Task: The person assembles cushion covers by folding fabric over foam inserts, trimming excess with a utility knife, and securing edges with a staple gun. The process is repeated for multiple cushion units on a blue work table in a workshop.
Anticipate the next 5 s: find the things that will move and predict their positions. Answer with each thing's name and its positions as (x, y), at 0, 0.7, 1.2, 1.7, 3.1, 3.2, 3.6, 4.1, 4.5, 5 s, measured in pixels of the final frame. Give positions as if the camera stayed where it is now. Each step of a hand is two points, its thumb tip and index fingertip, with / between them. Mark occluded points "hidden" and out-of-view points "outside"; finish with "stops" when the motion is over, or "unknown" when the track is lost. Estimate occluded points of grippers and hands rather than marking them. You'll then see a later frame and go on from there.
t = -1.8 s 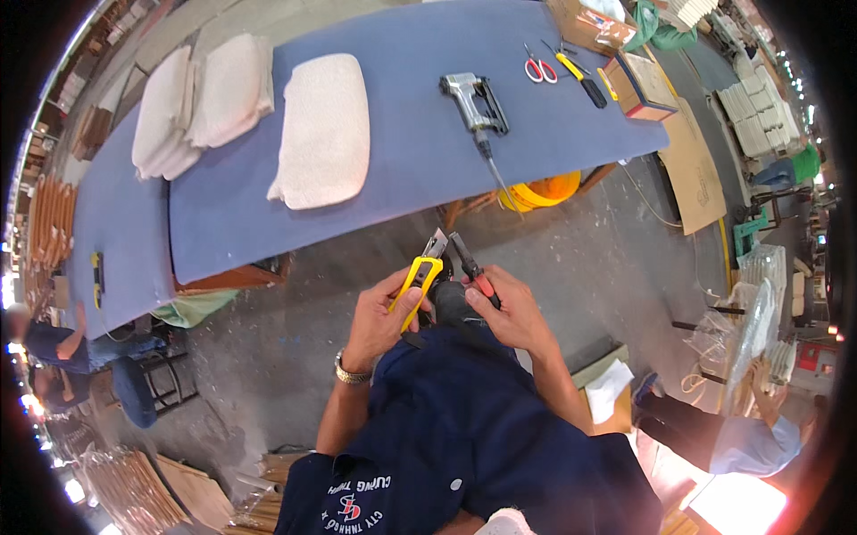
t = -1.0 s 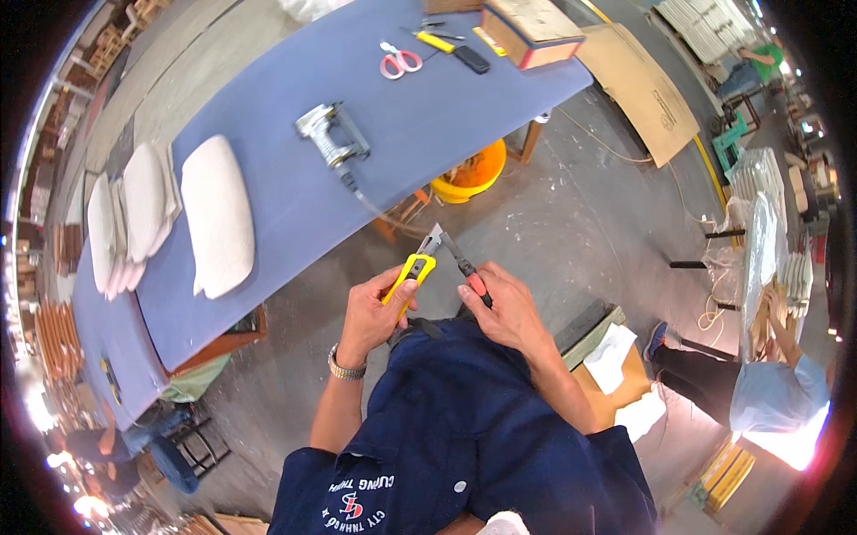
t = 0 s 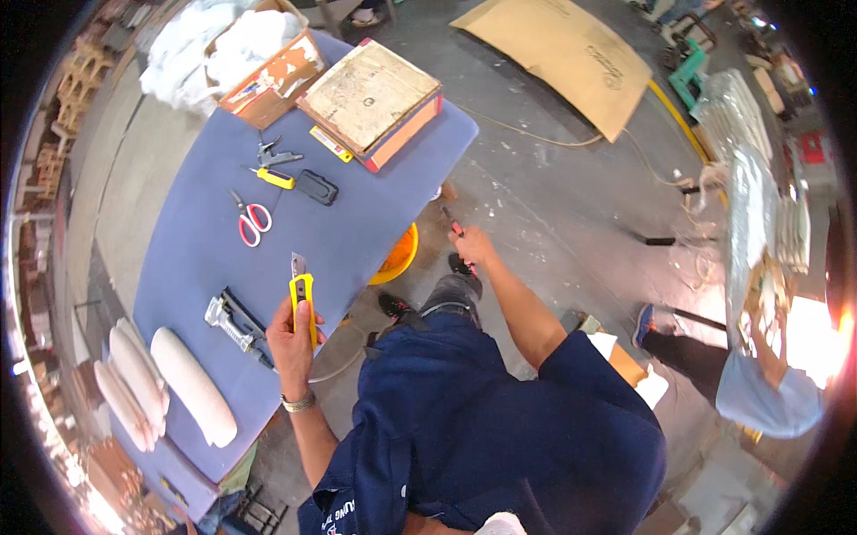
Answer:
yellow utility knife: (303, 297) (353, 348) (348, 484) (315, 474) (209, 432) (208, 432) (212, 437) (193, 417) (224, 357) (228, 358)
red and black pliers: (455, 229) (386, 276) (291, 254) stops
left hand: (303, 301)/(309, 293) (360, 350)/(352, 343) (352, 485)/(352, 477) (315, 475)/(319, 466) (209, 432)/(213, 432) (209, 433)/(213, 434) (211, 434)/(214, 435) (190, 424)/(198, 416) (202, 397)/(203, 394) (197, 394)/(185, 381)
right hand: (451, 235)/(460, 247) (394, 265)/(406, 269) (285, 287)/(271, 276) (244, 319)/(234, 308) (289, 387)/(299, 388) (294, 392)/(304, 394) (267, 409)/(280, 410) (191, 406)/(195, 400) (217, 364)/(221, 357) (225, 366)/(224, 352)

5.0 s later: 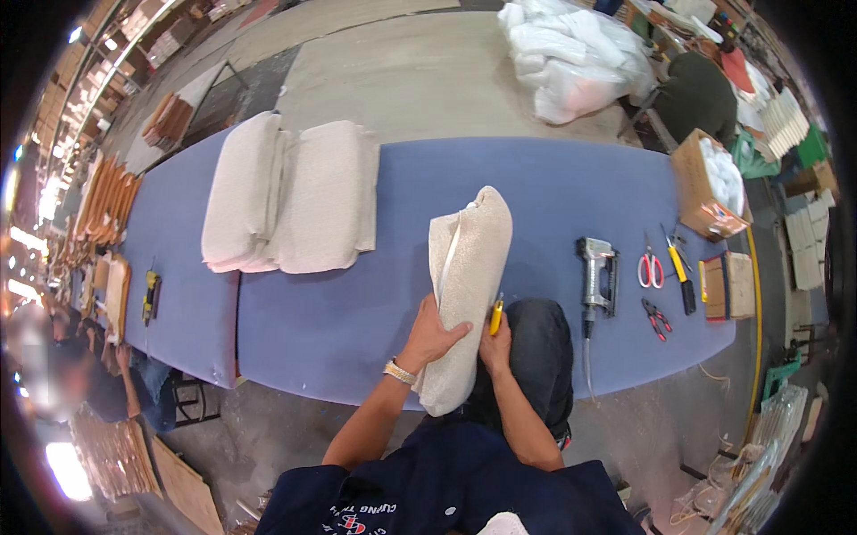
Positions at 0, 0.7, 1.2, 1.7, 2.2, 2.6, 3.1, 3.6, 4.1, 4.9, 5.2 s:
yellow utility knife: (495, 318) (583, 252) (573, 254) (577, 256) (541, 220) (500, 247) (520, 235) stops
beige fabric-covered cushion: (463, 297) (522, 308) (521, 304) (524, 298) (547, 289) (526, 299) (512, 293) (508, 293) stops
left hand: (466, 326)/(443, 291) (516, 358)/(497, 310) (543, 241)/(553, 224) (545, 231)/(545, 228) (530, 208)/(537, 207) (504, 216)/(514, 219) (538, 235)/(524, 213) (528, 239)/(518, 213) (531, 237)/(520, 215) (528, 234)/(515, 222) (523, 241)/(512, 228)
right hand: (485, 321)/(492, 308) (562, 247)/(562, 244) (554, 245)/(552, 249) (560, 248)/(554, 250) (544, 249)/(559, 216) (548, 246)/(564, 233) (551, 237)/(543, 247) (545, 237)/(539, 246) stops

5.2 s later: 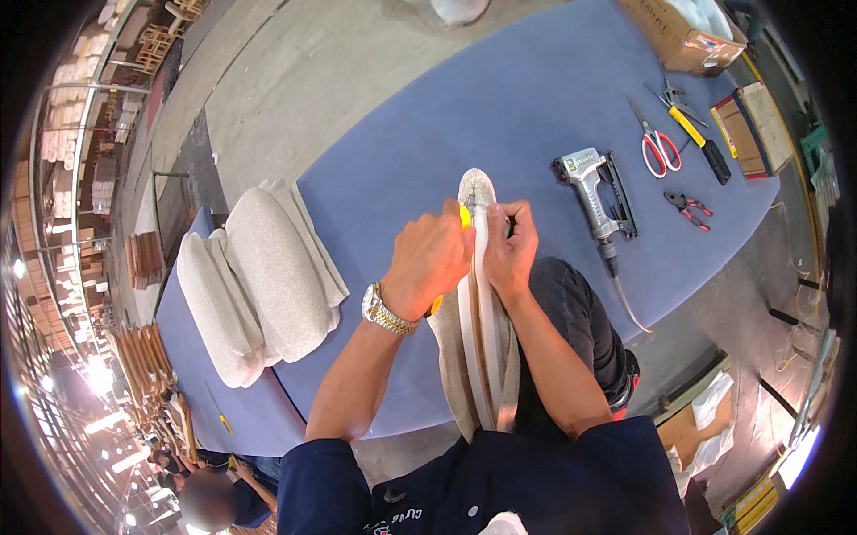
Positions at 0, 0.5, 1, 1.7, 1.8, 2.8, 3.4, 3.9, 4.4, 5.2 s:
yellow utility knife: (463, 221) (461, 239) (441, 259) (555, 250) (558, 253) (545, 214) (527, 191) (531, 190) (539, 205) (504, 234)
beige fabric-covered cushion: (477, 308) (481, 309) (488, 305) (489, 306) (490, 304) (493, 300) (492, 294) (491, 295) (491, 294) (488, 306)
left hand: (470, 232)/(451, 220) (472, 242)/(457, 227) (447, 233)/(436, 208) (481, 219)/(479, 200) (485, 214)/(483, 200) (484, 212)/(481, 196) (485, 205)/(482, 191) (489, 204)/(487, 187) (478, 205)/(478, 202) (482, 212)/(481, 207)
right hand: (492, 206)/(495, 216) (500, 205)/(503, 211) (509, 191)/(517, 180) (540, 259)/(545, 236) (546, 263)/(548, 242) (539, 224)/(530, 203) (507, 209)/(515, 166) (510, 201)/(511, 203) (528, 211)/(539, 168) (507, 247)/(508, 203)

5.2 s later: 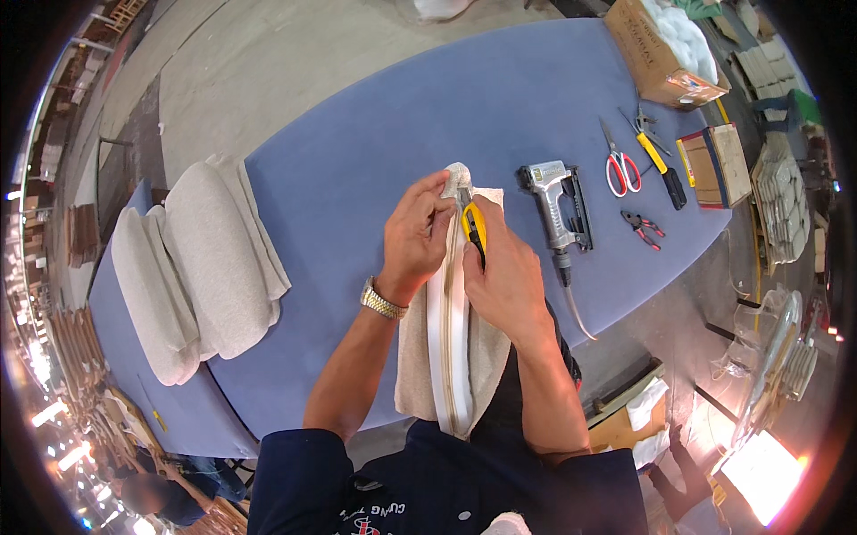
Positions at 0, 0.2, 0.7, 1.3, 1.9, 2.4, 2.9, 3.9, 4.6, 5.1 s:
yellow utility knife: (475, 233) (479, 234) (470, 228) (463, 241) (467, 220) (471, 237) (600, 234) (626, 242) stops
beige fabric-covered cushion: (449, 305) (451, 306) (449, 302) (448, 305) (451, 306) (451, 304) (458, 302) (463, 350) (447, 333) (440, 333)
left hand: (450, 207)/(450, 202) (448, 205)/(449, 200) (443, 196)/(446, 194) (438, 186)/(438, 186) (443, 197)/(443, 196) (443, 201)/(442, 196) (491, 233)/(447, 168) (505, 300)/(500, 248) (486, 220)/(492, 192) (482, 242)/(471, 199)
right hand: (476, 247)/(481, 202) (478, 248)/(482, 199) (470, 246)/(474, 199) (462, 259)/(475, 213) (466, 237)/(478, 195) (472, 251)/(484, 203) (600, 228)/(611, 214) (515, 260)/(522, 270) (482, 249)/(487, 253) (487, 241)/(482, 252)

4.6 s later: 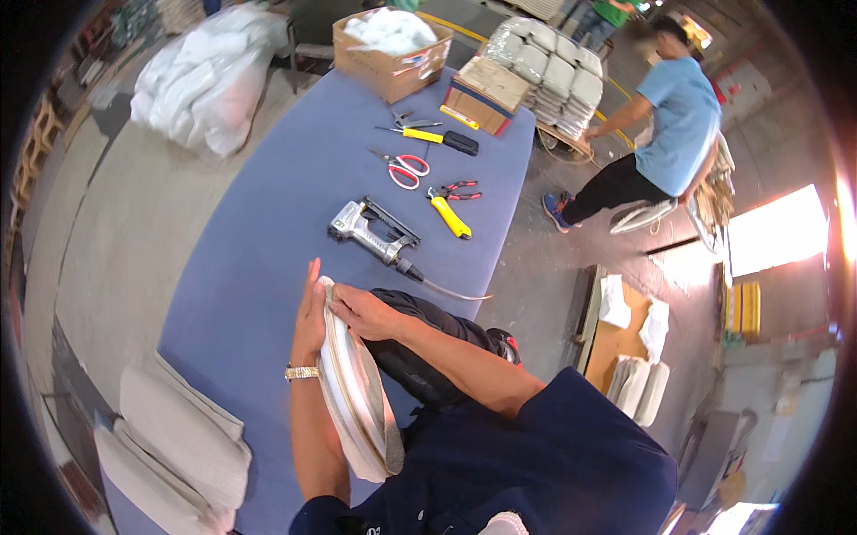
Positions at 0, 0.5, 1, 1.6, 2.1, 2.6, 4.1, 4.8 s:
silver pneumatic staple gun: (375, 231) (375, 231) (375, 231) (373, 229) (386, 243) (394, 285) (375, 293) (413, 271)
left hand: (319, 286)/(316, 265) (327, 302)/(304, 280) (336, 305)/(307, 288) (340, 305)/(311, 288) (344, 303)/(315, 287) (352, 303)/(319, 285) (348, 313)/(317, 286) (358, 303)/(318, 296)
right hand: (330, 307)/(338, 307) (332, 300)/(337, 310) (351, 278)/(359, 271) (375, 256)/(370, 235) (385, 270)/(383, 239) (395, 309)/(389, 288) (381, 313)/(368, 290) (437, 235)/(440, 216)

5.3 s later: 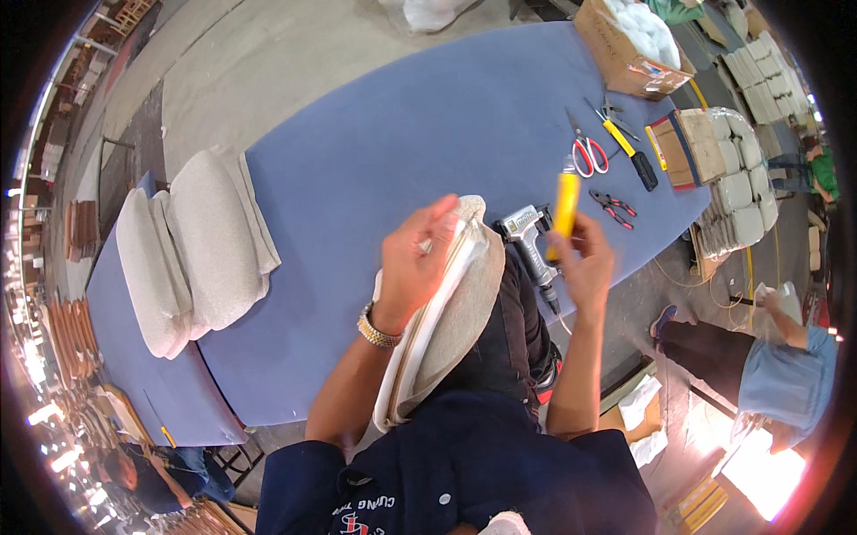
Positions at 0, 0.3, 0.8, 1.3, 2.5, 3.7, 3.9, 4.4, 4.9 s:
yellow utility knife: (564, 210) (384, 243) (451, 241) (458, 232) (407, 267) (581, 228) (586, 234) stops
beige fabric-covered cushion: (438, 308) (437, 321) (424, 314) (426, 315) (430, 311) (417, 299) (381, 293) (353, 337) (367, 368)
left hand: (453, 223)/(451, 201) (402, 235)/(413, 225) (443, 253)/(440, 226) (452, 249)/(445, 220) (394, 253)/(401, 231) (446, 257)/(423, 201) (387, 261)/(361, 207) (371, 312)/(331, 275) (374, 347)/(376, 332)
right hand: (548, 235)/(563, 216) (433, 270)/(445, 231) (473, 228)/(479, 226) (472, 227)/(477, 229) (580, 363)/(578, 366) (575, 222)/(583, 214) (488, 212)/(494, 186) (377, 261)/(399, 249) (412, 320)/(431, 303)

